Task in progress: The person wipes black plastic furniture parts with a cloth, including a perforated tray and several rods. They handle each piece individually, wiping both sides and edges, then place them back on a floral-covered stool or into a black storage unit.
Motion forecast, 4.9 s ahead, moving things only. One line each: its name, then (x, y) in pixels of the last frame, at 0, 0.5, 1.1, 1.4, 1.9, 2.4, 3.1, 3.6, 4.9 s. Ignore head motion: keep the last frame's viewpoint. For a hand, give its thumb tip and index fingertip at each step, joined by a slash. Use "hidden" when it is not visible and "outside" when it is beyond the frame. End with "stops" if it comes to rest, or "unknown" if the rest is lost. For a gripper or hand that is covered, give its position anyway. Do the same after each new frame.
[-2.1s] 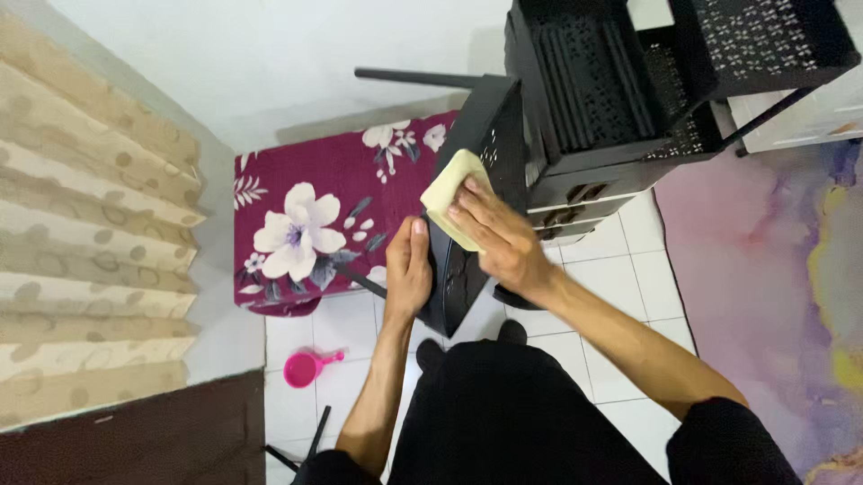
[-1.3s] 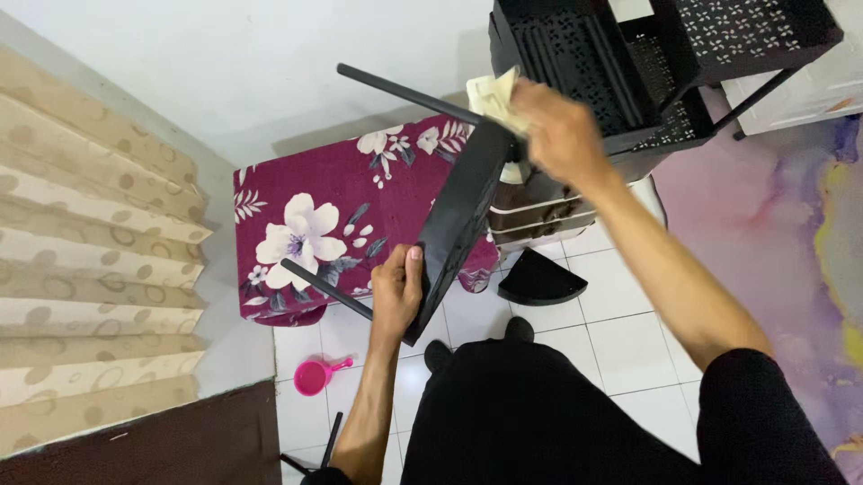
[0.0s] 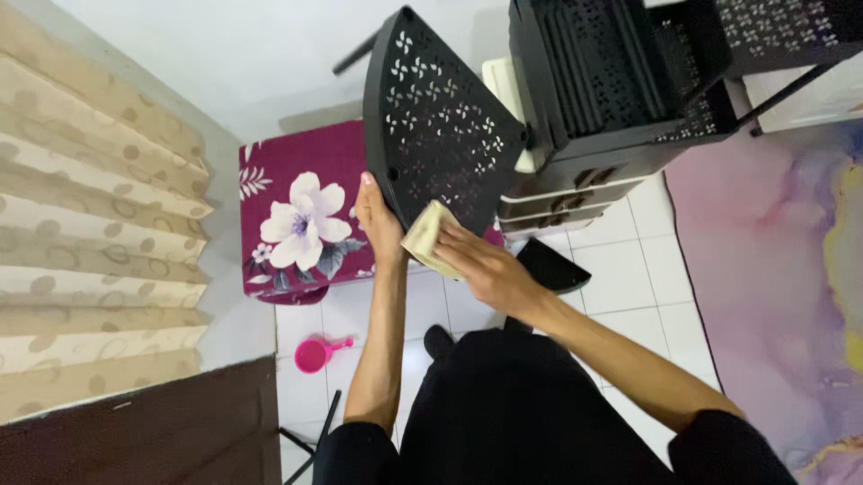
black perforated corner tray with legs: (440, 132) (445, 175) (446, 128) (433, 152) (416, 126) (415, 122) (457, 124) (474, 172) (476, 171)
pale yellow cloth: (431, 238) (464, 41) (454, 160) (499, 147) (462, 241) (477, 207) (440, 159) (562, 132) (633, 93)
left hand: (365, 179)/(392, 173) (403, 208)/(382, 165) (416, 194)/(392, 158) (395, 198)/(381, 160) (382, 178)/(357, 144) (393, 178)/(367, 145) (389, 185)/(401, 163) (409, 194)/(425, 178) (498, 219)/(479, 189)
right hand: (466, 259)/(440, 242) (508, 91)/(479, 41) (470, 207)/(459, 168) (520, 173)/(498, 157) (493, 256)/(483, 228) (489, 249)/(479, 215) (460, 206)/(437, 175) (587, 160)/(584, 141) (655, 118)/(645, 95)

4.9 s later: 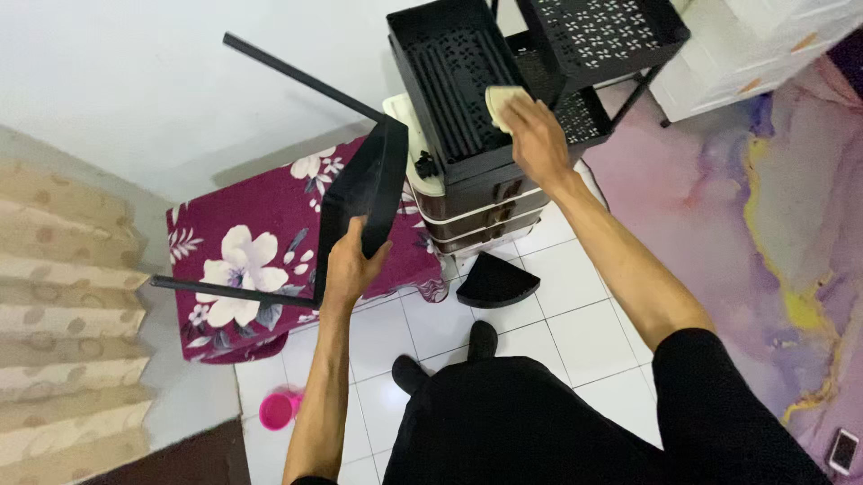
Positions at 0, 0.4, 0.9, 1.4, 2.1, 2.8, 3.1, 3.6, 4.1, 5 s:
black perforated corner tray with legs: (361, 202) (350, 210) (294, 216) (269, 215) (289, 241) (327, 239) (331, 232) (321, 234) stops
pale yellow cloth: (504, 106) (521, 132) stops
left hand: (390, 244)/(366, 219) (380, 260)/(371, 236) (300, 282)/(285, 263) (281, 272)/(247, 258) (139, 252)/(173, 237) (308, 275)/(275, 261) (314, 265)/(285, 253) (310, 258)/(303, 254) (389, 182)/(388, 174) (435, 168)/(429, 153)
right hand: (517, 128)/(502, 109) (446, 145)/(451, 111) (361, 177)/(382, 174) (295, 294)/(302, 284) (330, 239)/(334, 236) (361, 244)/(363, 240) (362, 237)/(366, 230) (353, 240)/(353, 233) (458, 130)/(461, 116) (463, 130)/(471, 121)

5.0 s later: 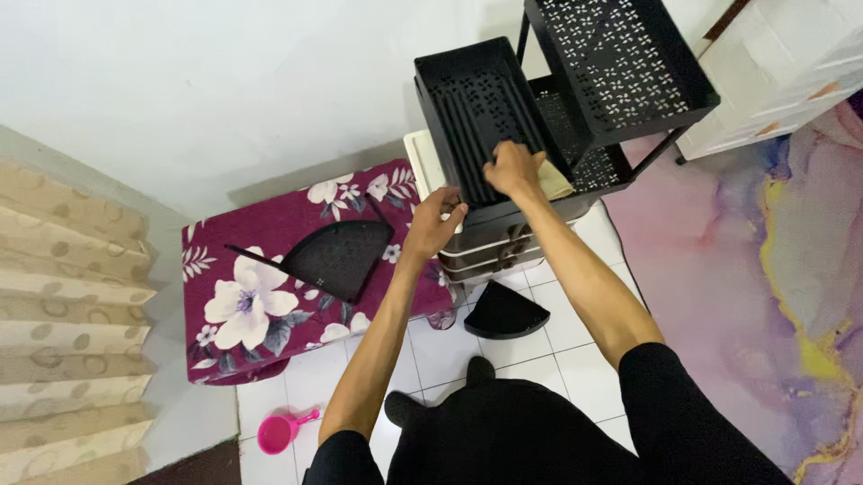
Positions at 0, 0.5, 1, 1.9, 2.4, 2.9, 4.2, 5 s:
pale yellow cloth: (553, 179) (553, 179) (553, 179) (538, 175) (463, 190) (494, 158) (429, 228) (345, 261)
black plastic rod: hidden (401, 158) (378, 242) (446, 245) (467, 268) (441, 276) (309, 281) (316, 285)
left hand: (463, 207)/(456, 191) (396, 197)/(394, 158) (370, 271)/(362, 252) (445, 237)/(459, 229) (467, 235)/(476, 228) (440, 272)/(450, 252) (288, 283)/(285, 280) (318, 298)/(308, 285)
right hand: (489, 167)/(497, 158) (448, 186)/(445, 163) (388, 241)/(387, 212) (550, 178)/(568, 193) (472, 226)/(472, 208) (503, 177)/(500, 146) (436, 235)/(437, 205) (345, 281)/(322, 267)

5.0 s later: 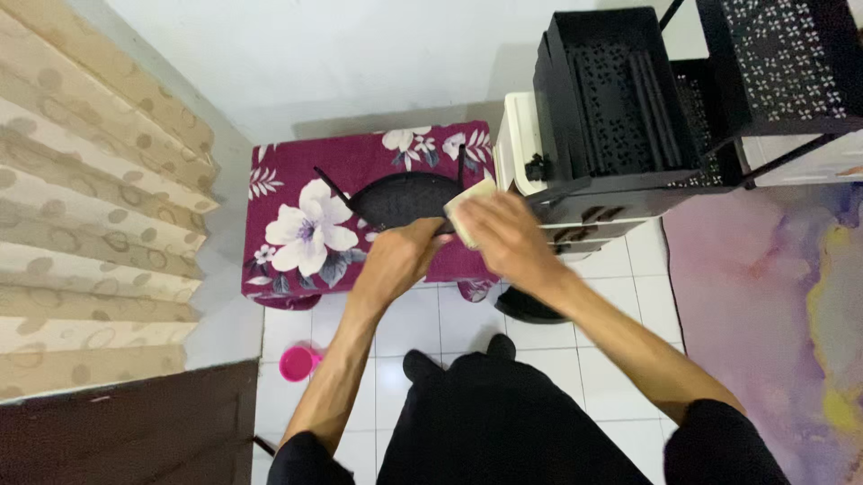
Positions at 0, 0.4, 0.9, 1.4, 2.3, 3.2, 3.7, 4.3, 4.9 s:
pale yellow cloth: (468, 210) (535, 182) (483, 224) (528, 206) (515, 211) (477, 205) (517, 212) (534, 215) (533, 219)
black plastic rod: (448, 226) (468, 219) (519, 216) (488, 228) (491, 232) (459, 206) (477, 221) (503, 233) (554, 204)
left hand: (448, 239)/(439, 224) (428, 241)/(420, 246) (450, 244)/(448, 276) (457, 252)/(455, 249) (462, 253)/(460, 258) (463, 216)/(463, 189) (417, 220)/(429, 214) (474, 250)/(464, 244) (519, 241)/(520, 231)
right hand: (478, 228)/(463, 209) (545, 196)/(527, 176) (464, 247)/(454, 239) (545, 204)/(523, 189) (521, 219)/(520, 207) (492, 216)/(478, 188) (540, 220)/(518, 209) (562, 218)/(541, 205) (546, 231)/(522, 220)

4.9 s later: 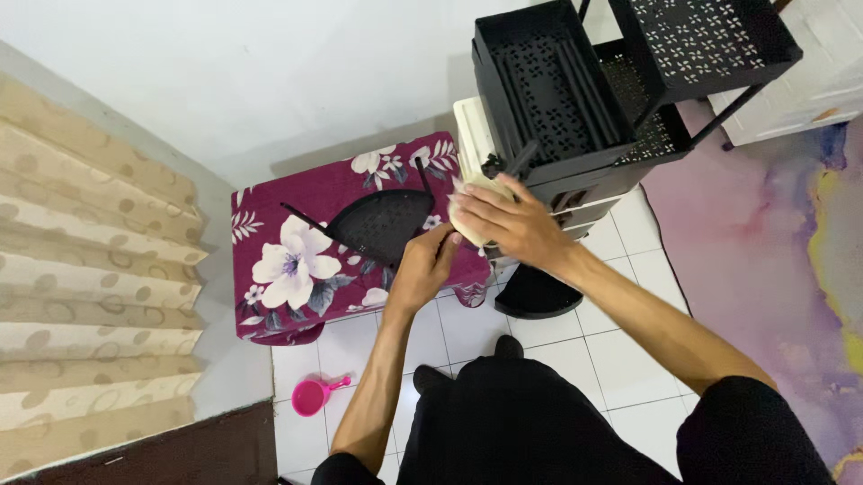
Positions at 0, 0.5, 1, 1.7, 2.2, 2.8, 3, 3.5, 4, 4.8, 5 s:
black perforated corner tray with legs: (382, 224) (382, 224) (382, 224) (382, 224) (382, 224) (382, 224) (382, 224) (374, 219) (379, 221) (285, 240) (283, 249)
pale yellow cloth: (473, 213) (573, 123) (562, 141) stops
black plastic rod: (485, 195) (488, 197) (494, 176) (425, 234) (404, 242) (404, 244) (396, 244) (392, 244) (400, 230) (386, 270) (365, 290)
left hand: (458, 237)/(460, 226) (470, 228)/(474, 220) (502, 203)/(505, 203) (436, 260)/(433, 256) (346, 295)/(358, 291) (378, 273)/(381, 276) (383, 263)/(386, 268) (391, 251)/(393, 262) (380, 251)/(369, 252) (312, 278)/(292, 260) (304, 286)/(287, 265)
right hand: (484, 222)/(456, 215) (602, 125)/(596, 97) (578, 159)/(568, 139) (444, 257)/(429, 238) (390, 250)/(391, 238) (395, 250)/(399, 242) (389, 250)/(392, 243) (385, 249)/(388, 243) (391, 235)/(392, 231) (371, 285)/(366, 265) (346, 304)/(331, 280)

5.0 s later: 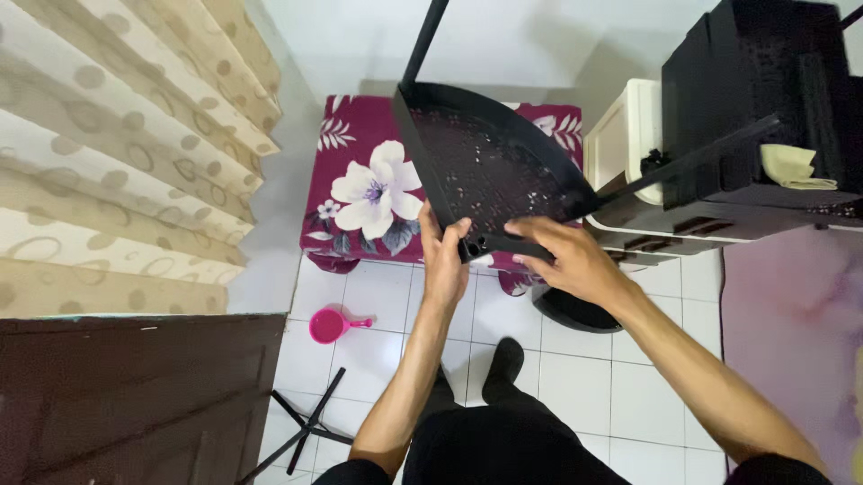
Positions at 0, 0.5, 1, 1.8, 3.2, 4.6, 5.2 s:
black perforated corner tray with legs: (488, 168) (494, 182) (518, 177) (444, 124) (450, 112) (455, 115) (473, 140)
black plastic rod: (553, 253) (555, 266) (558, 281) (690, 249) (622, 271) (632, 239) (595, 226)
left hand: (464, 222)/(440, 190) (435, 177)/(420, 134) (463, 173)/(431, 124) (439, 212)/(374, 186) (455, 200)/(440, 236) (497, 214)/(469, 194) (475, 203)/(465, 186)
right hand: (519, 261)/(510, 227) (533, 267)/(530, 245) (543, 266)/(540, 253) (660, 226)/(641, 230) (583, 247)/(572, 251) (549, 240)/(559, 238) (503, 300)/(499, 272)

